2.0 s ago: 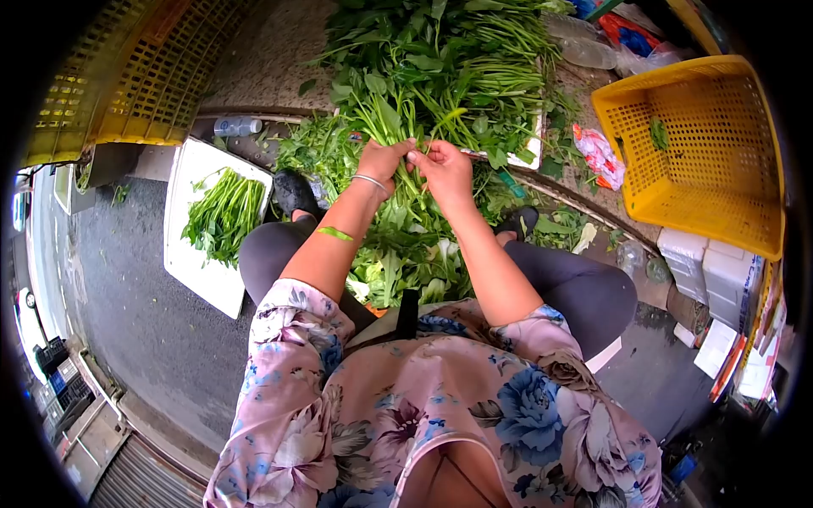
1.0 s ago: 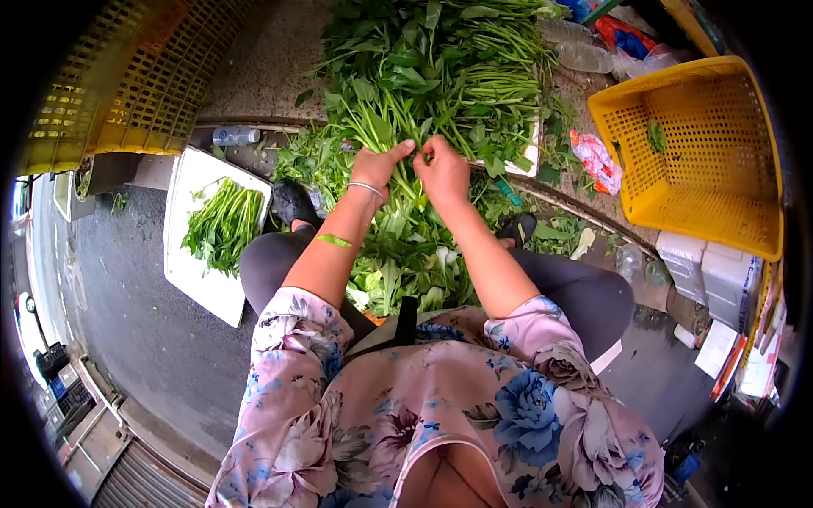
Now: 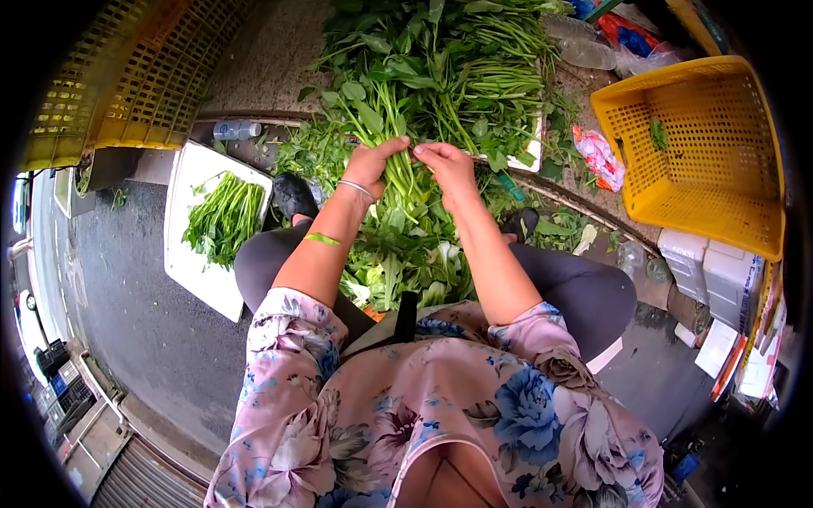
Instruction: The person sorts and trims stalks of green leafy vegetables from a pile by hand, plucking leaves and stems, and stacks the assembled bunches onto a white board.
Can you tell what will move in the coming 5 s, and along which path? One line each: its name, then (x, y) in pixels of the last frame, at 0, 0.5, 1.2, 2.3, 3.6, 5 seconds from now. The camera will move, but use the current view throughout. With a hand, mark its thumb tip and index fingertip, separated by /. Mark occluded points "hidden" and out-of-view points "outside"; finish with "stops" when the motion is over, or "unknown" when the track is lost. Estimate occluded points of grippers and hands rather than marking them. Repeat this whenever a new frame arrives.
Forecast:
thick bunch of water spinach: (385, 127) (367, 124) (301, 117) (373, 110) (368, 118) (330, 125)
left hand: (402, 139)/(405, 140) (386, 138)/(393, 140) (355, 126)/(346, 110) (401, 125)/(400, 123) (404, 140)/(402, 127) (346, 118)/(356, 114)
right hand: (420, 149)/(417, 151) (424, 162)/(430, 170) (449, 134)/(471, 125) (420, 163)/(420, 151) (401, 134)/(417, 130) (493, 178)/(491, 168)

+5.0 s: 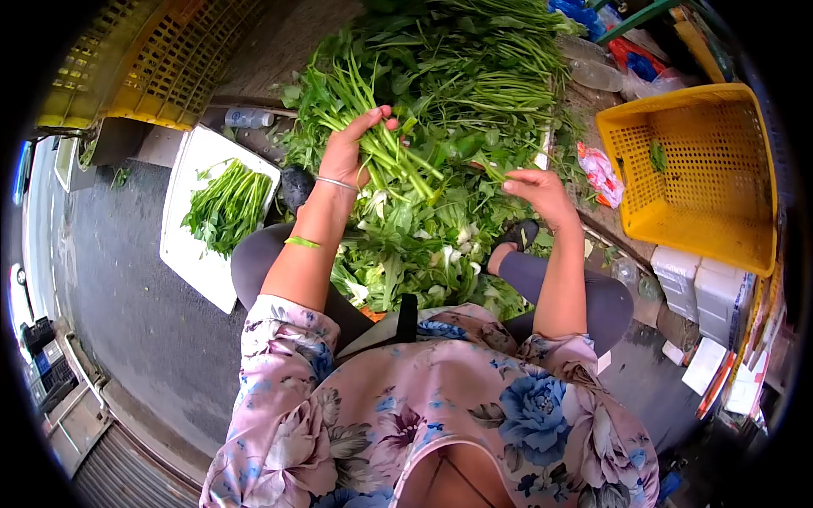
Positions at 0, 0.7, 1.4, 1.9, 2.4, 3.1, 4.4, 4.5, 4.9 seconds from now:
thick bunch of water spinach: (358, 117) (371, 121) (376, 125) (376, 121) (388, 127) (396, 130) (363, 107) (377, 97) (438, 105)
left hand: (376, 112)/(384, 110) (411, 133)/(410, 129) (420, 146)/(410, 135) (413, 141)/(408, 131) (419, 159)/(418, 141) (412, 149)/(420, 140) (428, 142)/(416, 124) (430, 153)/(421, 133) (446, 197)/(444, 154)
right hand: (506, 184)/(504, 175) (432, 157)/(438, 146) (424, 163)/(434, 152) (441, 238)/(458, 219) (427, 150)/(433, 151) (483, 148)/(447, 160) (479, 139)/(462, 132) (465, 132)/(463, 123) (422, 141)/(431, 131)

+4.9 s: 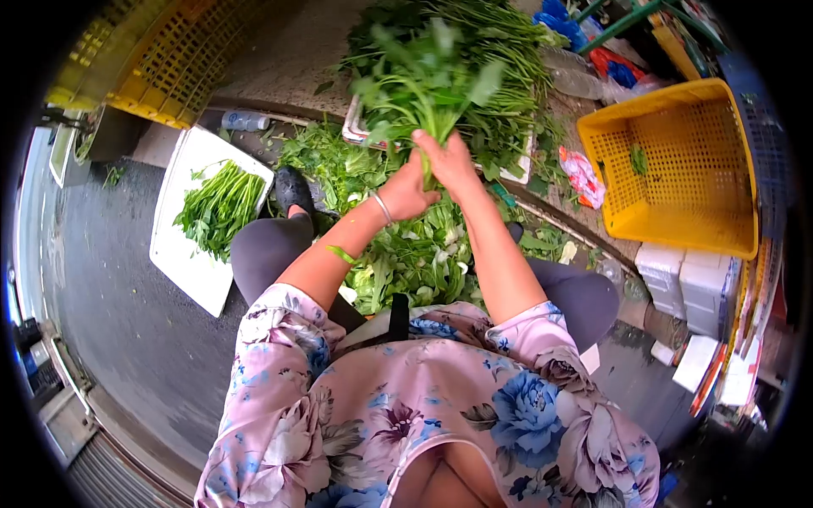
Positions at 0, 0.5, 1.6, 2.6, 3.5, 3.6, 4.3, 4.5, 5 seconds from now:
thick bunch of water spinach: (429, 104) (358, 123) (378, 173) (411, 176) (366, 160) (366, 159) (343, 118) (280, 142) (197, 241)
knife with green handle: (500, 192) (492, 187) (453, 212) (436, 205) (480, 172) (475, 169) (500, 195) stops
left hand: (436, 190)/(434, 149) (405, 141)/(406, 136) (431, 166)/(439, 168) (417, 168)/(421, 164) (418, 171)/(420, 169) (423, 171)/(419, 168) (370, 202)/(355, 155) (291, 177)/(271, 120) (185, 254)/(179, 243)
right hand: (414, 135)/(422, 128) (486, 195)/(492, 209) (441, 222)/(436, 214) (430, 208)/(431, 205) (488, 178)/(509, 182) (481, 167)/(513, 168) (399, 165)/(397, 152) (332, 163)/(328, 146) (279, 178)/(294, 163)

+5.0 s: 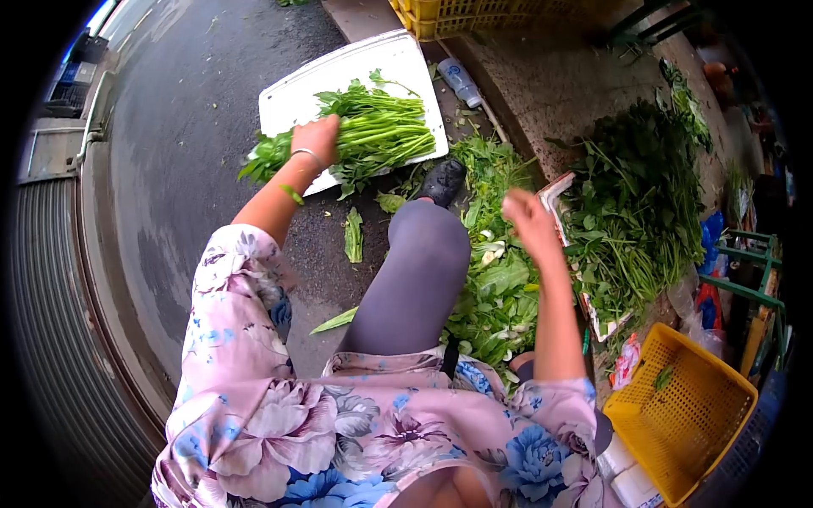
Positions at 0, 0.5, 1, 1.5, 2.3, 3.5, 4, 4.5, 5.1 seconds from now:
thick bunch of water spinach: (337, 137) (375, 128) (383, 132) (378, 110) stops
white foam tray piled with greens: (629, 222) (629, 222) (629, 222) (610, 223) (606, 247) (623, 229) stops
loose handful of leafy stalks: hidden hidden hidden hidden (685, 166) (685, 166) (681, 150) (670, 183) (672, 195)
left hand: (327, 144)/(331, 129) (380, 127)/(383, 117) (387, 146)/(405, 103) (594, 302)/(621, 275) (580, 287)/(592, 264) (599, 122)/(592, 99) (596, 118)/(593, 96) unknown
right hand: (504, 202)/(512, 193) (458, 311)/(463, 306) (487, 293)/(491, 286) (603, 326)/(594, 333) (556, 341)/(551, 340) (696, 261)/(697, 262) (672, 167)/(690, 157) (678, 205)/(670, 205) (691, 244)/(687, 233)

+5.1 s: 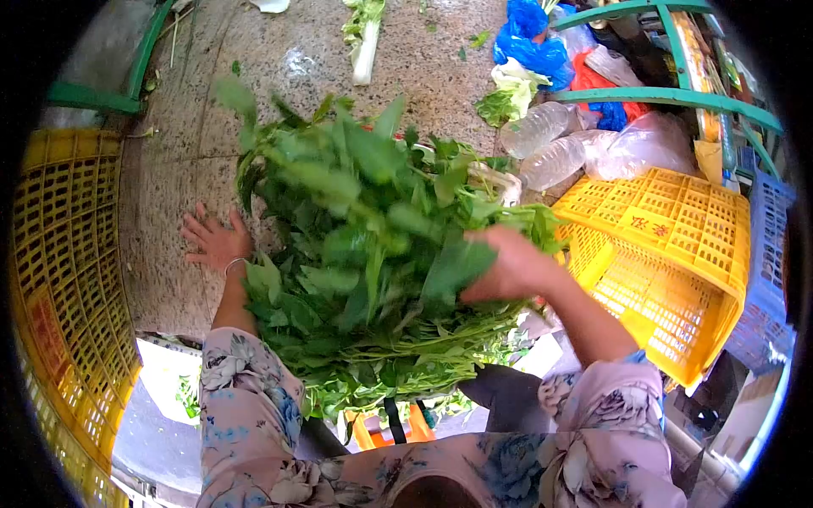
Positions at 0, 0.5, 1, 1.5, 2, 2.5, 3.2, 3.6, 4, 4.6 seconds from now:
loose handful of leafy stalks: (381, 203) (377, 296) (364, 291) hidden hidden hidden hidden hidden hidden hidden
thin bunch of water spinach stalks: hidden hidden hidden outside outside outside (549, 117) (462, 187) (622, 347) (464, 404)
left hand: (231, 210)/(199, 204) (229, 209)/(197, 205) (216, 221)/(191, 213) unknown
right hand: (467, 296)/(454, 256) (418, 357)/(415, 336) (403, 383)/(410, 359) (524, 264)/(528, 273) (364, 17)/(359, 15) outside (552, 172)/(555, 156) (475, 201)/(485, 191) (593, 335)/(594, 304) (477, 403)/(489, 382)

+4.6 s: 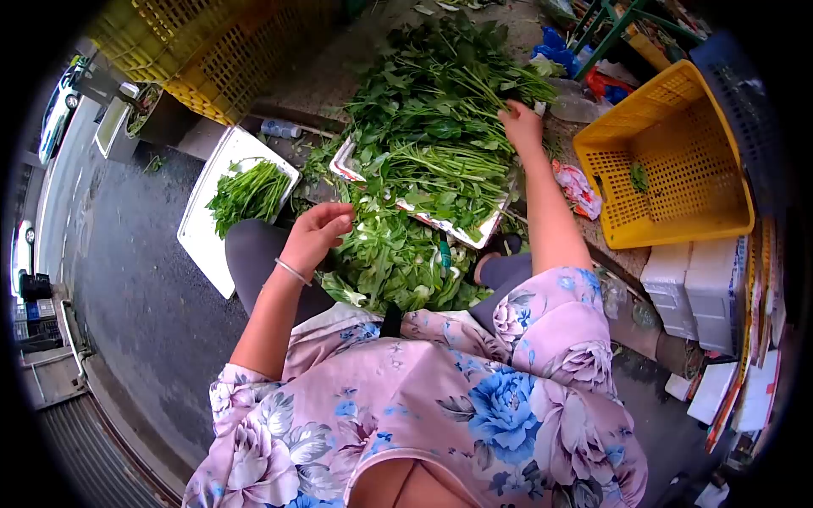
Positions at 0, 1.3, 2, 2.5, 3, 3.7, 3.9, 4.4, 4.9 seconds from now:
thin bunch of water spinach stalks: (485, 91) (478, 83) (401, 122) (389, 136) (346, 138) (363, 133) (317, 103) (360, 136) (376, 143)
left hand: (345, 216)/(349, 208) (438, 145)/(442, 144) (416, 141)/(419, 150) (397, 146)/(399, 152) (359, 136)/(364, 142) (383, 129)/(385, 133) (339, 97)/(345, 95) (390, 140)/(398, 142) (411, 152)/(406, 155)
right hand: (499, 112)/(508, 100) (483, 110)/(488, 110) (418, 151)/(421, 146) (418, 186)/(421, 191) (458, 158)/(469, 148) (419, 193)/(421, 200) (434, 171)/(439, 176) (436, 134)/(441, 138) (441, 139)/(444, 132)

